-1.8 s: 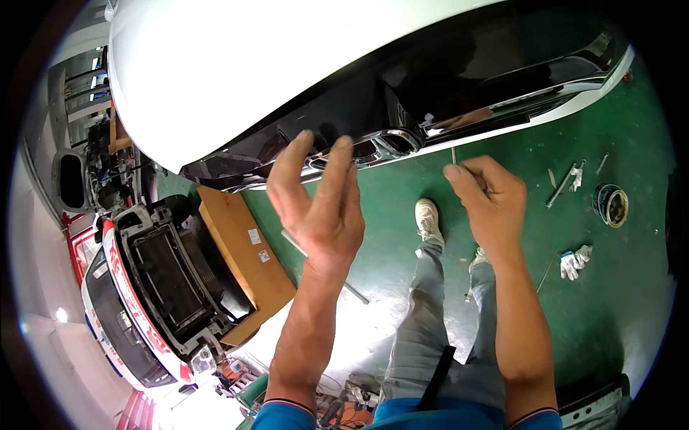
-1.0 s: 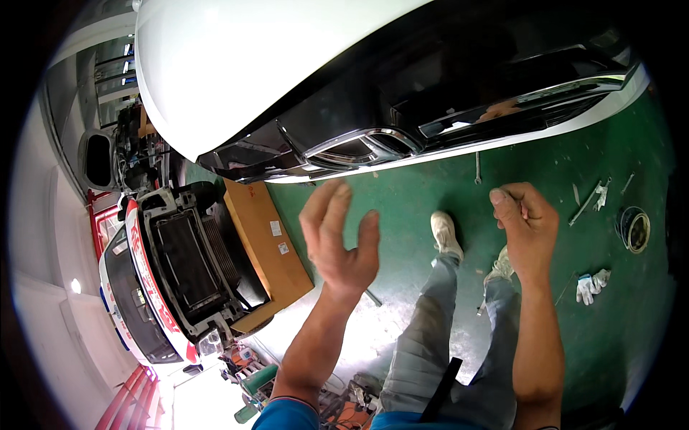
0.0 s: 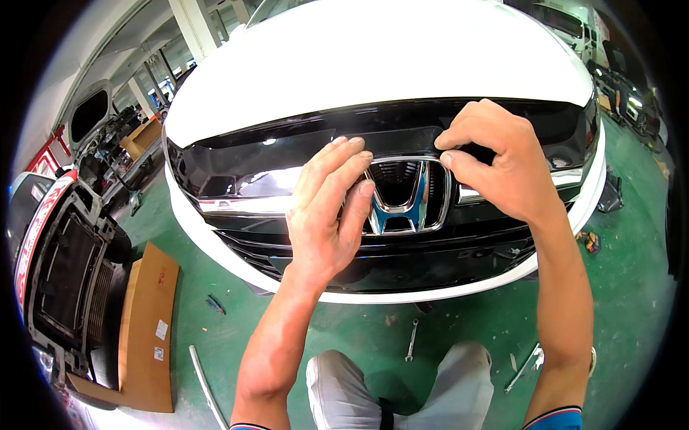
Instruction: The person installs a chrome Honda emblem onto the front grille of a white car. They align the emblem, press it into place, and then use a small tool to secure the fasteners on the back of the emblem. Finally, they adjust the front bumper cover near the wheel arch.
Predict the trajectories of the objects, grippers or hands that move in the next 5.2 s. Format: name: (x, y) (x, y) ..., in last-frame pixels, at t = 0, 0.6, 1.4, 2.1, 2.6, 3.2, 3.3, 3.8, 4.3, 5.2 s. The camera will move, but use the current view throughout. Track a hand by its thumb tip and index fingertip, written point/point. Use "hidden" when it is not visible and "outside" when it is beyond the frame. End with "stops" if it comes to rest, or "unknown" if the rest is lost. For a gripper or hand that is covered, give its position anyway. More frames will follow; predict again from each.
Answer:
chrome Honda emblem: (403, 196) (400, 197) (404, 196) (404, 196) (400, 198) (393, 190) (397, 190) (401, 193) (403, 192) (419, 179)
left hand: (364, 181)/(366, 156) (365, 181)/(367, 160) (367, 181)/(371, 162) (366, 181)/(369, 163) (356, 179)/(364, 162) (346, 222)/(333, 221) (354, 218)/(344, 227) (360, 219)/(345, 230) (370, 232)/(360, 244) (397, 226)/(373, 235)
right hand: (454, 156)/(452, 147) (450, 152)/(453, 151) (453, 147)/(456, 144) (454, 149)/(450, 145) (467, 164)/(464, 154) (445, 211)/(453, 222) (446, 211)/(452, 224) (452, 211)/(460, 230) (424, 229)/(429, 236) (440, 220)/(443, 225)

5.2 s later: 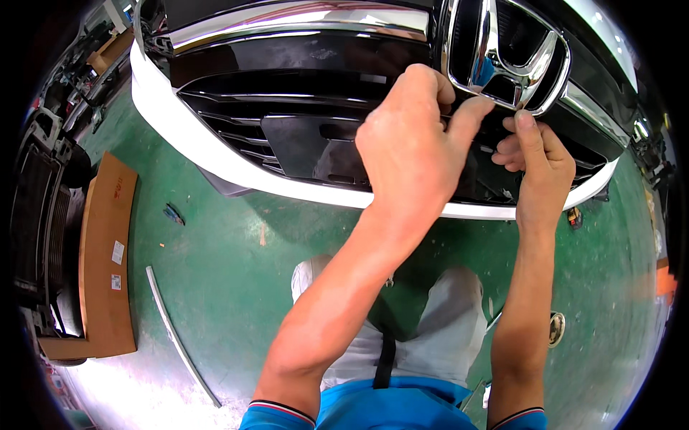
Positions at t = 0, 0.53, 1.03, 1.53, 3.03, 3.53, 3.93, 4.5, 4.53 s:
chrome Honda emblem: (506, 56) (508, 50) (511, 44) (506, 47) (504, 45) (502, 38) stops
left hand: (471, 99)/(439, 100) (387, 113)/(370, 99) (392, 115)/(378, 101) (385, 117)/(375, 103) (368, 105)/(370, 97) (378, 108)/(375, 97) stops
right hand: (521, 111)/(505, 123) (508, 123)/(512, 122) (476, 105)/(478, 93) (463, 169)/(475, 170) (505, 115)/(502, 87) (506, 94)/(501, 83) (506, 87)/(503, 83) (509, 92)/(499, 80) (507, 91)/(497, 79)

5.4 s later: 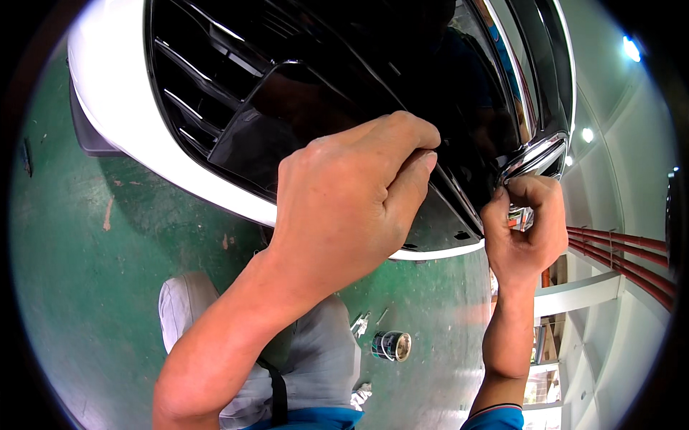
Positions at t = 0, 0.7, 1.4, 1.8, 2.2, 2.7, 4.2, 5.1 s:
chrome Honda emblem: (534, 159) (532, 178) (530, 172) (529, 172) (529, 172) (531, 166) stops
left hand: (416, 160)/(420, 145) (411, 168)/(414, 151) (405, 167)/(408, 151) (394, 164)/(397, 149) (392, 158)/(391, 141) (401, 162)/(404, 144) (403, 173)/(416, 155) (400, 169)/(408, 150)
right hand: (503, 191)/(516, 186) (523, 221)/(535, 217) (471, 207)/(481, 190) (446, 251)/(456, 241) (394, 285)/(400, 282) (499, 194)/(515, 186) (498, 195)/(511, 191) (491, 195)/(512, 184)

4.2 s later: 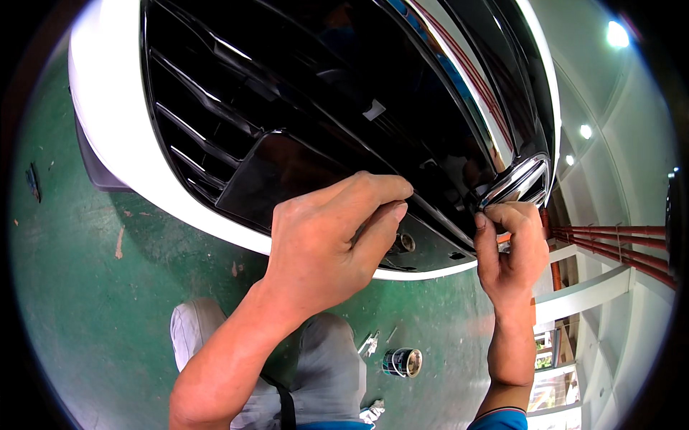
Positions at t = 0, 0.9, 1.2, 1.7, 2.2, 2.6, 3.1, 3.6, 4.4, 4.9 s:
chrome Honda emblem: (517, 184) (515, 185) (516, 186) (517, 184) (516, 189) (516, 193) (496, 192) (496, 173) (499, 176) (500, 185)
thin dark adhesive backing strip: hidden hidden hidden hidden hidden (479, 212) (452, 283) hidden hidden hidden
left hand: (387, 209)/(398, 192) (383, 205)/(390, 187) (385, 208)/(393, 190) (386, 213)/(396, 197) (384, 216)/(395, 198) (387, 214)/(393, 199) (437, 214)/(482, 176) (438, 201)/(489, 189) (446, 222)/(490, 202) (452, 197)/(487, 170)
right hand: (483, 216)/(493, 213) (476, 217)/(495, 206) (481, 214)/(491, 208) (481, 212)/(494, 210) (482, 215)/(489, 214) (476, 219)/(488, 215) (441, 281)/(455, 273) (446, 251)/(492, 226) (428, 265)/(438, 257) (529, 193)/(536, 185)

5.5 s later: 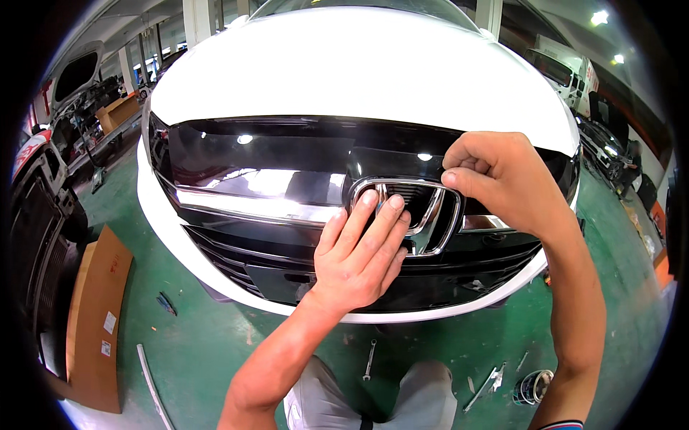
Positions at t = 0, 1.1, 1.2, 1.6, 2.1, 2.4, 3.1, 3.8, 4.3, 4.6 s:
left hand: (395, 249)/(401, 215) (397, 249)/(405, 217) (396, 249)/(404, 218) (389, 248)/(398, 218) (389, 250)/(397, 223) (389, 248)/(400, 225) (391, 250)/(405, 227) (386, 255)/(403, 234) (384, 259)/(400, 237) (378, 256)/(394, 235)
right hand: (451, 178)/(458, 174) (473, 248)/(484, 239) (478, 286)/(491, 275) (453, 194)/(452, 173) (414, 178)/(423, 169) (382, 177)/(399, 164) (393, 178)/(402, 170) (400, 178)/(413, 163) (363, 210)/(379, 179) (470, 186)/(472, 169)

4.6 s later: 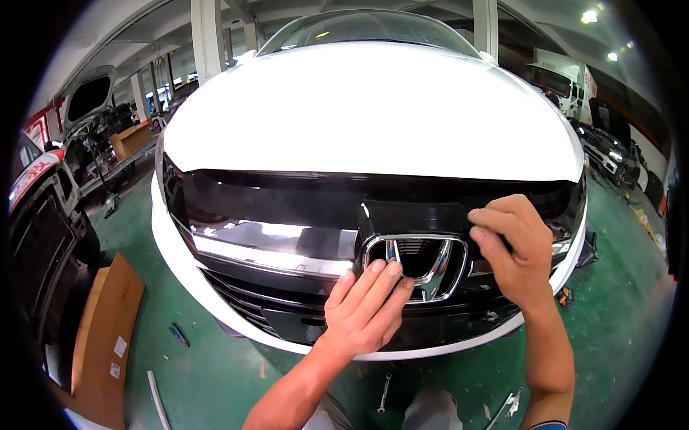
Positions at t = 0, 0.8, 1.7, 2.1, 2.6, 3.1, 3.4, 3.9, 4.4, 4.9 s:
chrome Honda emblem: (416, 268) (414, 269) (413, 270) (407, 271) (401, 272) (405, 265) (404, 265) (405, 266) stops
left hand: (389, 300)/(404, 281) (388, 302)/(405, 282) (387, 301)/(402, 283) (385, 299)/(399, 281) (378, 297)/(394, 283) (380, 296)/(394, 277) (344, 257)/(346, 235) (380, 228)/(382, 217) (395, 221)/(400, 215) (388, 219)/(394, 211)
right hand: (475, 232)/(475, 217) (448, 222)/(455, 211) (484, 232)/(485, 225) (453, 236)/(445, 218) (415, 259)/(397, 240) (487, 233)/(490, 218) (485, 231)/(492, 223) stops

